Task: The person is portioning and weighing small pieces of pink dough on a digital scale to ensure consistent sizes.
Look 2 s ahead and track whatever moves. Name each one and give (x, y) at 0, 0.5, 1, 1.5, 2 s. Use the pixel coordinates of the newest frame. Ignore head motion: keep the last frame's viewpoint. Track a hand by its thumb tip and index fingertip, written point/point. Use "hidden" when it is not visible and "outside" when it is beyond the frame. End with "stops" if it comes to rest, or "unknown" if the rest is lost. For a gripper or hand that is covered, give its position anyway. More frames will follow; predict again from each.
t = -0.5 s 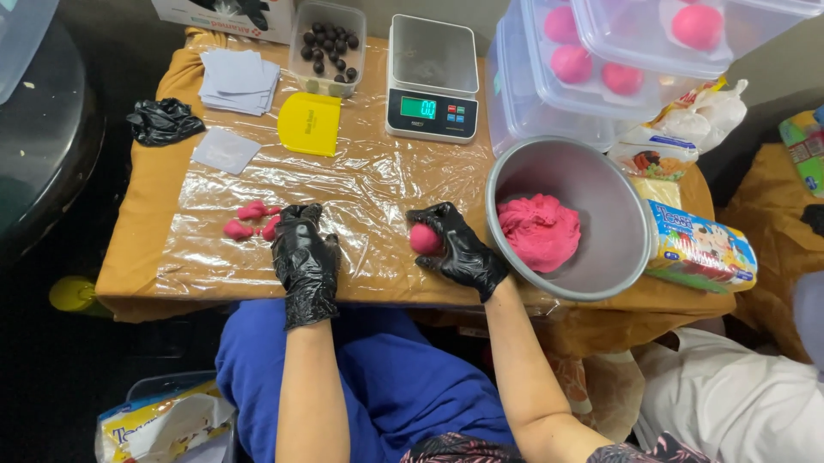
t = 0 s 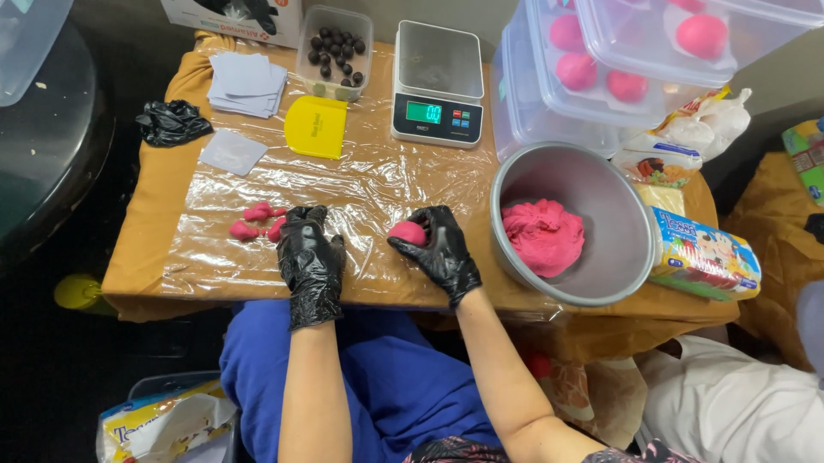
pink dough ball: (408, 234) (401, 258) (408, 241) stops
right hand: (391, 240)/(411, 219) (376, 262)/(362, 245) (390, 258)/(393, 217) (398, 254)/(415, 202) (391, 258)/(380, 229)

